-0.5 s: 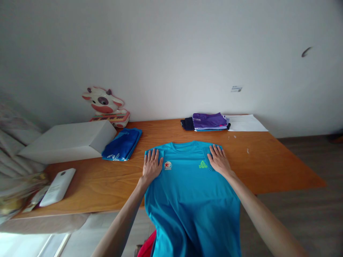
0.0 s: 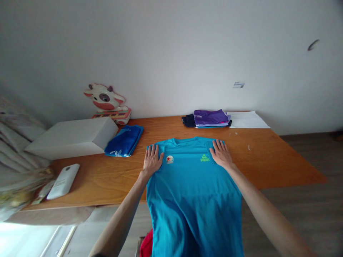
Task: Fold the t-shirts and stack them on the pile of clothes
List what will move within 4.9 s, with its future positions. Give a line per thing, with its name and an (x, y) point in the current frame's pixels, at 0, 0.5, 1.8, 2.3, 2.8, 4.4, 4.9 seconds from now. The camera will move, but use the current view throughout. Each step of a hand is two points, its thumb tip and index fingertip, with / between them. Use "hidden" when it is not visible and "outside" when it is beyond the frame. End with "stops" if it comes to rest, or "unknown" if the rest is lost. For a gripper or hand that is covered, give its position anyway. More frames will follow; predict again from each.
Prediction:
turquoise t-shirt: (194, 190) (193, 188) (193, 195) (193, 201) (196, 206) (187, 186) (188, 168)
left hand: (163, 154)/(158, 146) (165, 151)/(161, 143) (154, 221)/(151, 216) (150, 246)/(148, 244) outside/(133, 250) (130, 190)/(130, 190) (153, 145)/(151, 145)
right hand: (211, 150)/(214, 141) (206, 149)/(207, 140) (253, 221)/(250, 213) (248, 253)/(243, 248) outside/(266, 247) (248, 178)/(247, 173) (215, 140)/(217, 142)

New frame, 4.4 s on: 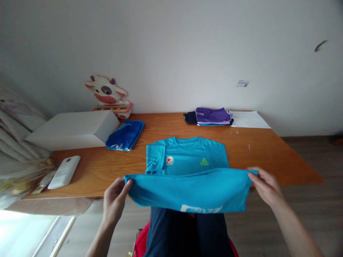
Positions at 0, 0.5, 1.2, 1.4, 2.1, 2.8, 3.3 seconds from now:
turquoise t-shirt: (189, 180) (189, 164) (189, 164) (189, 164) (190, 166) (189, 174) (189, 163)
left hand: (132, 182)/(132, 181) (155, 139)/(153, 139) (147, 184)/(146, 183) (148, 188)/(147, 184) (145, 188)/(143, 192) (141, 204)/(140, 195) (139, 170)/(139, 170)
right hand: (249, 174)/(248, 170) (217, 138)/(218, 139) (240, 185)/(239, 184) (237, 187)/(237, 184) (238, 187)/(238, 188) (247, 196)/(246, 189) (247, 168)/(245, 165)

